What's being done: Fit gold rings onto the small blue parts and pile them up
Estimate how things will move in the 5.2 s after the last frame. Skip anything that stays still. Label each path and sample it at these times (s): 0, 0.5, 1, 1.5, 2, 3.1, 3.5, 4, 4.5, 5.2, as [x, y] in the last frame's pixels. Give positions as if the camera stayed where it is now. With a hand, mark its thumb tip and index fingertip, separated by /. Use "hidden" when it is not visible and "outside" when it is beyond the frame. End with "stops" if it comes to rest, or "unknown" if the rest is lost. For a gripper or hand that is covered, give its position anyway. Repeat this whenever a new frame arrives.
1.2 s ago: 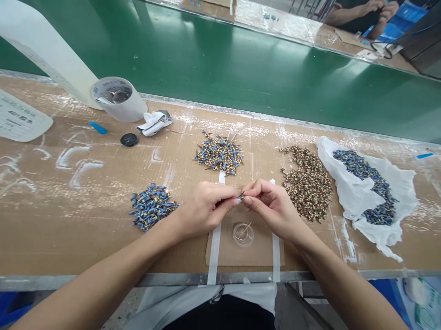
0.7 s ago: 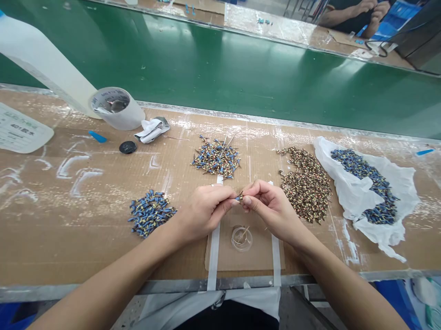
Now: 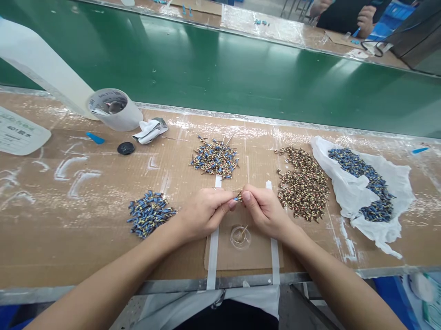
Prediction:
wooden glue toothpick: [244, 231] [244, 231] [244, 231] [244, 231] [244, 231] [244, 231] [244, 231] [244, 231] [241, 231] [246, 214]
left hand: [235, 203]/[226, 215] [235, 208]/[227, 220] [233, 211]/[227, 222] [237, 196]/[227, 219] [233, 192]/[218, 212] [162, 207]/[157, 208] [158, 192]/[152, 199] [212, 195]/[208, 193] [238, 207]/[243, 205] [237, 203]/[238, 200]
right hand: [243, 194]/[246, 210] [237, 200]/[243, 214] [236, 205]/[245, 216] [250, 190]/[247, 210] [247, 189]/[242, 203] [241, 193]/[242, 207] [241, 195]/[243, 208] [241, 200]/[246, 213] [244, 233]/[243, 232] [240, 244]/[239, 245]

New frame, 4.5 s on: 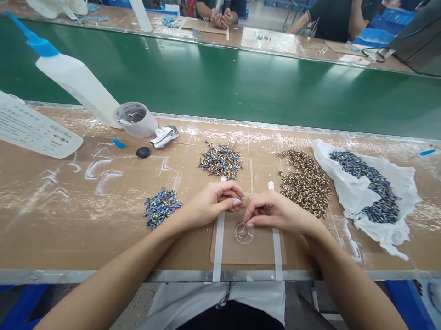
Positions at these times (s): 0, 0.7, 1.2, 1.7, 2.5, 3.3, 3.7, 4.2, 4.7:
wooden glue toothpick: [245, 226] [249, 210] [252, 198] [247, 193] [246, 196] [249, 212] [250, 221] [248, 198] [245, 199]
right hand: [246, 227]/[246, 226] [243, 236]/[242, 237] [259, 191]/[257, 194] [254, 191]/[252, 193] [251, 194]/[249, 195] [246, 232]/[248, 238] [253, 216]/[253, 221] [254, 198]/[254, 201] [252, 200]/[252, 204]

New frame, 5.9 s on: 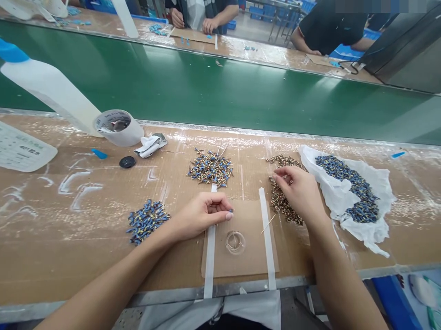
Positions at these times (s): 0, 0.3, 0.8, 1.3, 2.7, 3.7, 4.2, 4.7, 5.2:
small blue part: [231, 211] [231, 210] [231, 210] [232, 209] [227, 204] [230, 204] [230, 207] [228, 208] [229, 202]
small gold ring fitting: hidden hidden hidden hidden [238, 198] [232, 200] [231, 202] [229, 205] [233, 198]
left hand: [235, 216]/[231, 216] [235, 216]/[231, 216] [234, 216]/[231, 216] [235, 214]/[232, 214] [229, 209]/[231, 207] [227, 208]/[228, 212] [225, 208]/[225, 213] [222, 210]/[222, 216] [229, 208]/[231, 205]
right hand: [278, 177]/[274, 175] [269, 181]/[264, 182] [261, 181]/[258, 182] [251, 190]/[247, 190] [240, 199]/[240, 197] [232, 207]/[236, 206] [232, 208]/[236, 210] [229, 211]/[234, 213] [234, 200]/[236, 203]

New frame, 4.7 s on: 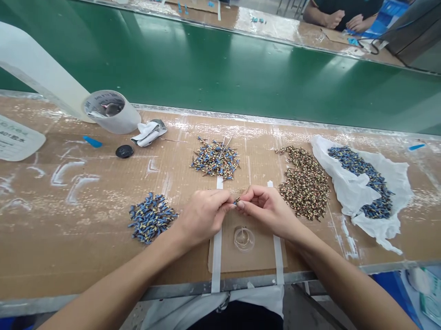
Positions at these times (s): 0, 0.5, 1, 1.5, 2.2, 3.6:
left hand: [229, 204]/[228, 211] [237, 203]/[239, 199] [237, 202]/[231, 214] [240, 209]/[228, 224] [240, 204]/[234, 216] [241, 202]/[232, 218]
right hand: [238, 206]/[243, 208] [243, 195]/[245, 198] [246, 196]/[245, 208] [240, 203]/[252, 215] [245, 196]/[254, 211] [246, 193]/[249, 213]

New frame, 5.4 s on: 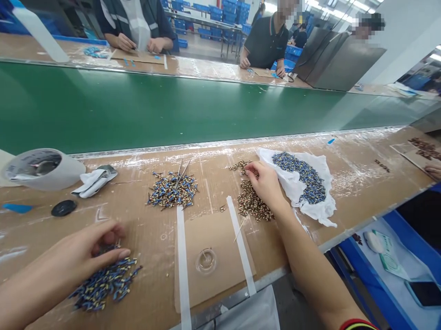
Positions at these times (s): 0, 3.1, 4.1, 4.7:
right hand: [250, 172]/[245, 172] [238, 176]/[234, 178] [202, 262]/[207, 263] [206, 247]/[210, 250]

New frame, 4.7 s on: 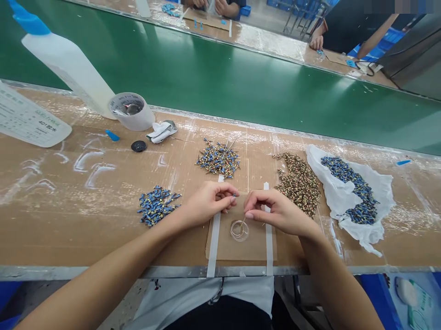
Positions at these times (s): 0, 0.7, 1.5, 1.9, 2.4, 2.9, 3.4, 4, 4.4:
left hand: [237, 200]/[241, 198] [182, 152]/[184, 151] [238, 143]/[234, 145] unknown
right hand: [245, 214]/[247, 218] [245, 205]/[241, 203] [246, 194]/[242, 194] [245, 194]/[243, 191] [245, 192]/[244, 188] [245, 195]/[242, 193] [243, 201]/[239, 203] [249, 198]/[243, 202] [270, 191]/[263, 191]

